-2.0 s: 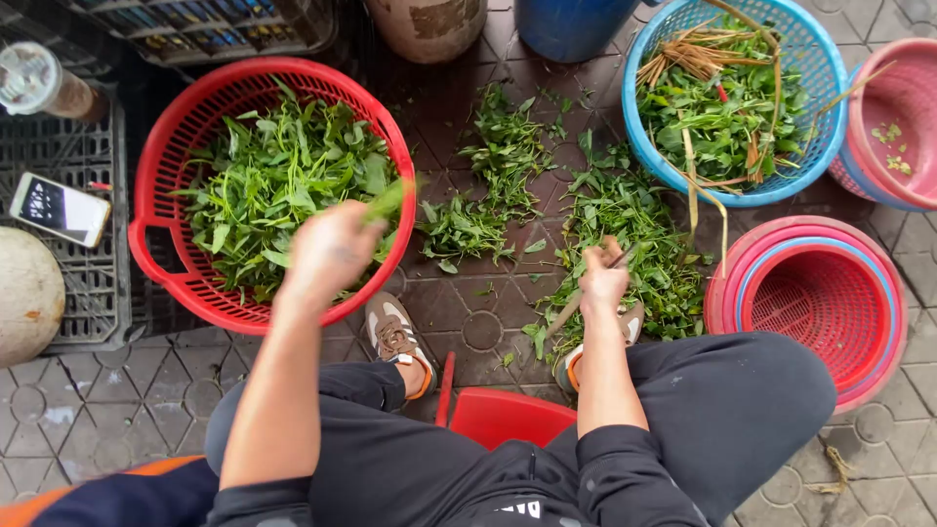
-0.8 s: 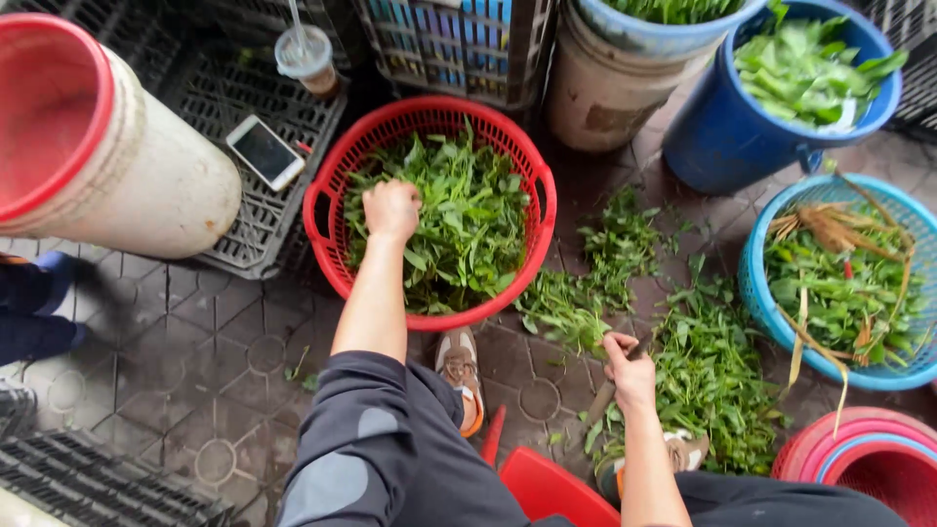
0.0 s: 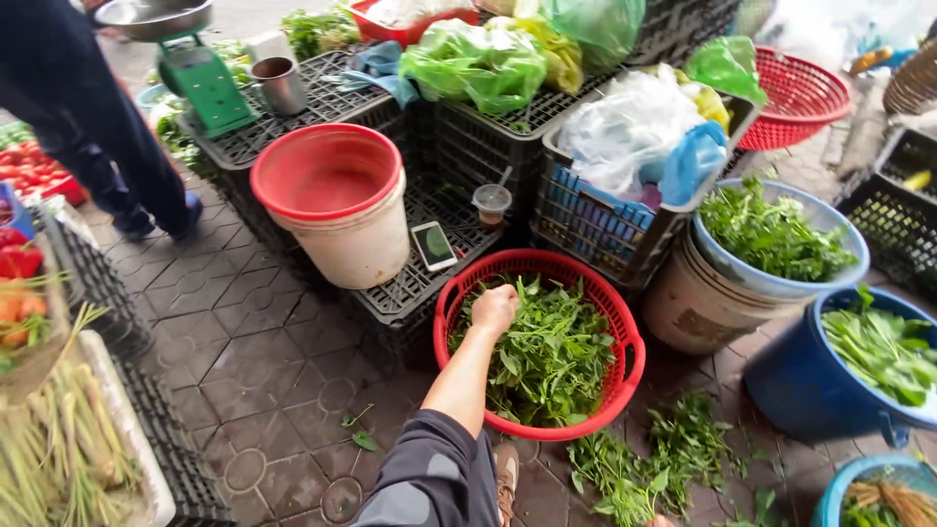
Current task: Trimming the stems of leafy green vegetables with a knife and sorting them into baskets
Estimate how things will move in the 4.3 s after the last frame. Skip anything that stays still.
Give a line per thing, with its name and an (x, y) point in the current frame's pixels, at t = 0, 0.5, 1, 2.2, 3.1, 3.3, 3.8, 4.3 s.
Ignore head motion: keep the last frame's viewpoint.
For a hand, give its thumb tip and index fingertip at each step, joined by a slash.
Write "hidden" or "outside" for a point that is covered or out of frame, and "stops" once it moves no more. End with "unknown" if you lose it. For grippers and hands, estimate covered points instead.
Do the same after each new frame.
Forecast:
leafy green sprig: hidden hidden hidden outside (655, 518) (636, 464) hidden hidden
leafy green sprig: hidden hidden hidden hidden hidden hidden (630, 514) (659, 523)
left hand: (518, 299)/(519, 300) (521, 283)/(522, 283) (556, 296)/(560, 299) outside/(669, 511) (655, 520)/outside (634, 474)/(617, 469) (612, 401)/(614, 361) (643, 510)/(642, 501)

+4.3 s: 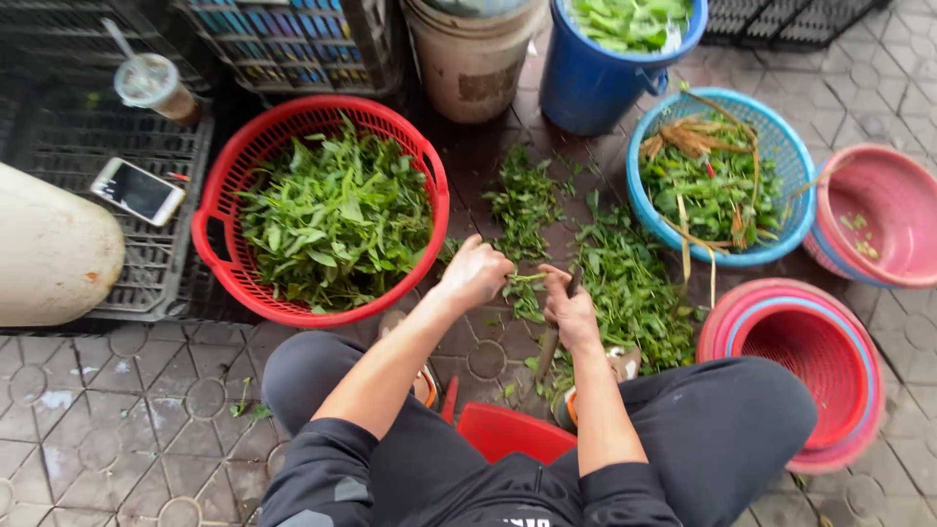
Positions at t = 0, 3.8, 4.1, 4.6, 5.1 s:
knife with dark handle: (556, 325) (578, 293) (598, 299) (536, 332) (544, 323)
leafy green sprig: hidden (511, 270) (419, 216) hidden hidden
left hand: (509, 283)/(505, 276) (516, 239)/(511, 247) (424, 176)/(432, 181) (431, 202)/(425, 177) (447, 204)/(445, 179)
right hand: (550, 271)/(538, 276) (644, 243)/(611, 252) (655, 271)/(603, 256) (525, 304)/(523, 305) (507, 286)/(512, 288)

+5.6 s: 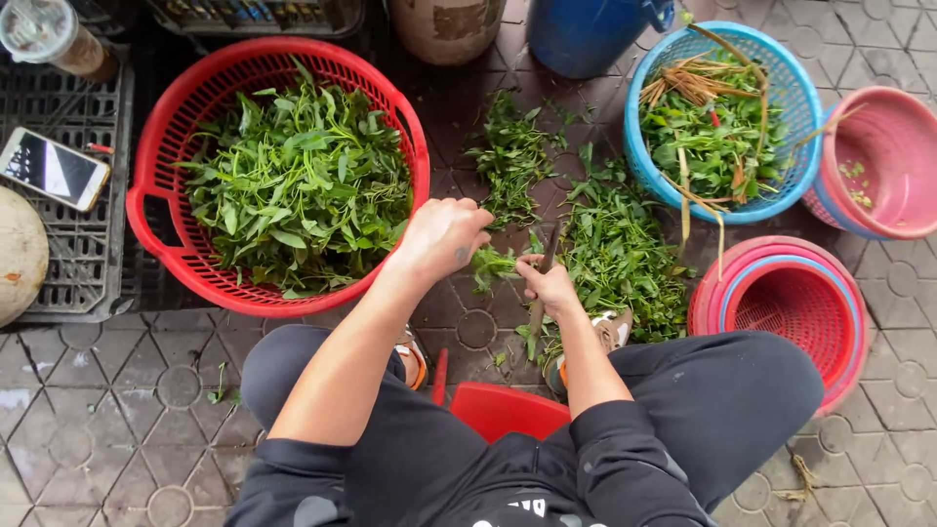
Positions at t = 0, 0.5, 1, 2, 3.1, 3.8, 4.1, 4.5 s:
knife with dark handle: (540, 293) (555, 285) (528, 308) hidden (571, 266) (522, 307) (542, 283) hidden
leafy green sprig: hidden hidden hidden hidden (495, 242) (497, 252) (488, 264) hidden
left hand: (486, 239)/(482, 227) (496, 263)/(490, 259) (475, 252)/(471, 255) (408, 230)/(388, 182) (461, 201)/(461, 197) (481, 249)/(477, 247) (468, 245)/(468, 249) (372, 210)/(341, 167)
right hand: (515, 263)/(518, 260) (522, 268)/(522, 257) (517, 252)/(509, 238) (511, 234)/(512, 241) (538, 246)/(536, 239) (513, 248)/(506, 230) (584, 223)/(565, 222) (500, 284)/(505, 281)

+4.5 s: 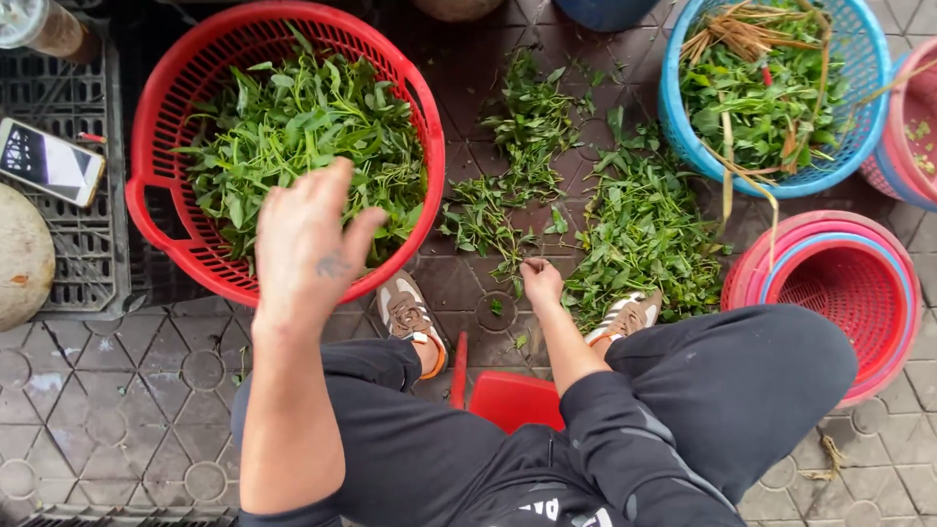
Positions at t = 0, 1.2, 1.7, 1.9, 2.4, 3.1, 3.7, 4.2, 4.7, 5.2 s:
knife with dark handle: hidden (562, 312) (582, 285) (555, 292) (551, 315) (507, 294) (537, 311) (549, 310) (562, 308) (575, 307)
leafy green sprig: (507, 252) (508, 231) (511, 250) (518, 247) hidden hidden hidden hidden hidden hidden
leafy green sprig: hidden hidden hidden hidden hidden (470, 240) (519, 240) hidden hidden hidden
leafy green sprig: hidden hidden hidden hidden hidden hidden hidden hidden (487, 221) (538, 249)
left hand: (384, 212)/(347, 163) (478, 226)/(472, 224) (505, 252)/(500, 249) (504, 255)/(498, 251) (339, 200)/(288, 148) (446, 217)/(437, 188) (514, 245)/(511, 252) (336, 201)/(273, 155) (431, 220)/(405, 165) (512, 248)/(511, 245)
right hand: (520, 265)/(525, 262) (570, 244)/(537, 239) (664, 237)/(624, 259) (528, 249)/(534, 242) (530, 258)/(536, 249) (482, 261)/(475, 252) (533, 243)/(527, 222) (517, 238)/(522, 234) (492, 237)/(493, 232) (586, 232)/(558, 231)

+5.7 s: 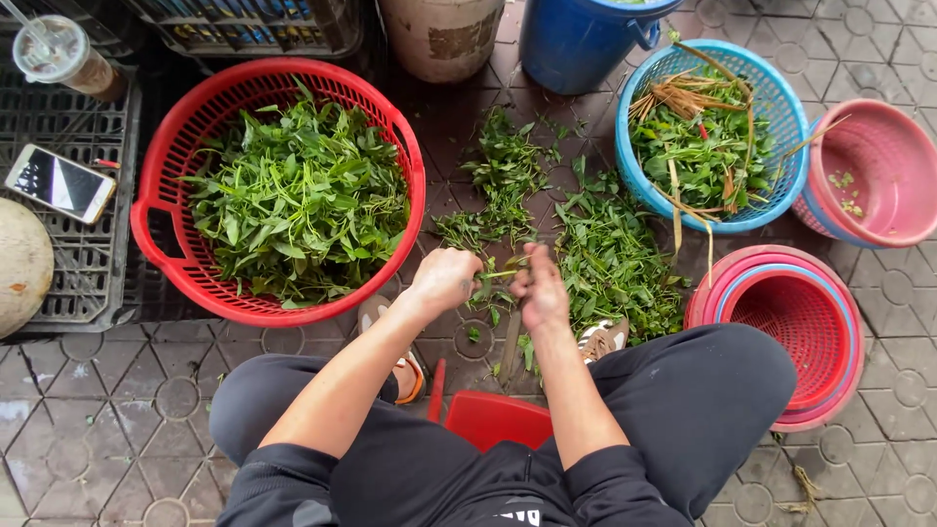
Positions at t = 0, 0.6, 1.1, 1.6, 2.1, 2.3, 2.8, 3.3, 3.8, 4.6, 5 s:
knife with dark handle: (515, 318) hidden hidden (525, 290) (568, 322) (528, 315) (519, 333) (533, 320) (539, 318) (495, 288) (524, 295)
leafy green sprig: hidden hidden (464, 248) (477, 243) (517, 247) (486, 249) (483, 276) (500, 290) (462, 265) hidden hidden
small green sprig: hidden hidden hidden hidden hidden hidden hidden hidden hidden (446, 255) (471, 276)
left hand: (477, 283)/(472, 279) (361, 245)/(330, 184) (404, 278)/(390, 216) (439, 250)/(441, 221) (494, 258)/(484, 256) (480, 266)/(467, 268) (472, 280)/(464, 284) (493, 288)/(493, 298) (447, 271)/(445, 268) (373, 232)/(356, 180) (444, 253)/(453, 227)
right hand: (542, 247)/(526, 248) (489, 269)/(493, 265) (471, 265)/(482, 262) (494, 262)/(495, 253) (559, 264)/(553, 267) (538, 261)/(502, 266) (498, 265)/(500, 261) (526, 267)/(510, 264) (542, 264)/(543, 255) (453, 281)/(448, 260) (489, 279)/(486, 269)

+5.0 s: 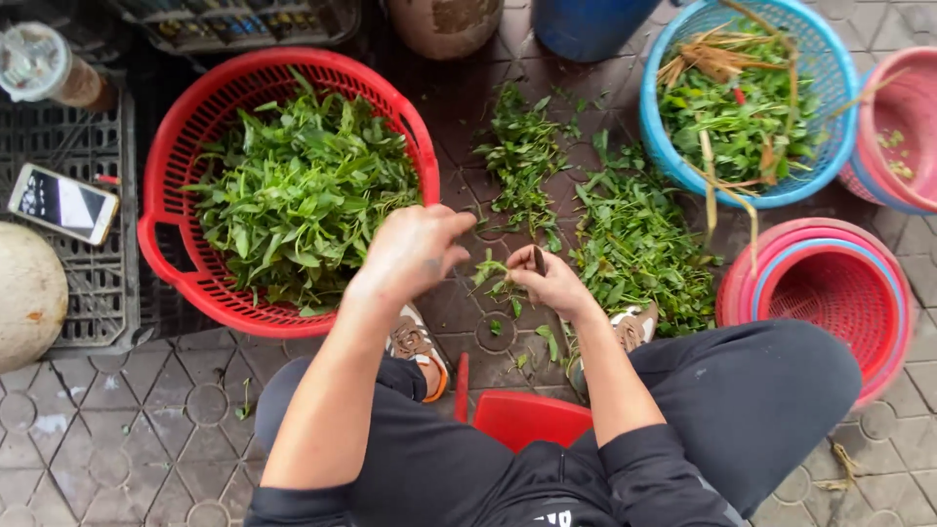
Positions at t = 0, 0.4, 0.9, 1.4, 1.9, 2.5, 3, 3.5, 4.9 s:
knife with dark handle: (550, 290) (576, 313) (569, 294) (521, 290) (533, 311) (565, 299) (570, 261) hidden (578, 293)
small green sprig: (492, 272) (528, 241) (469, 238) hidden hidden hidden hidden hidden hidden
small green sprig: hidden hidden hidden hidden hidden hidden hidden (501, 194) (552, 229)
left hand: (464, 256)/(472, 227) (516, 250)/(512, 253) (452, 265)/(439, 262) (342, 200)/(338, 183) (393, 203)/(390, 207) (419, 230)/(417, 222) (501, 317)/(508, 301) (488, 307)/(496, 276) (548, 232)/(540, 230)
right hand: (512, 275)/(508, 264) (598, 247)/(555, 242) (624, 237)/(586, 239) (510, 252)/(508, 249) (520, 271)/(519, 269) (569, 260)/(569, 262) (554, 217)/(560, 217) (501, 186)/(504, 191) (624, 235)/(554, 234)

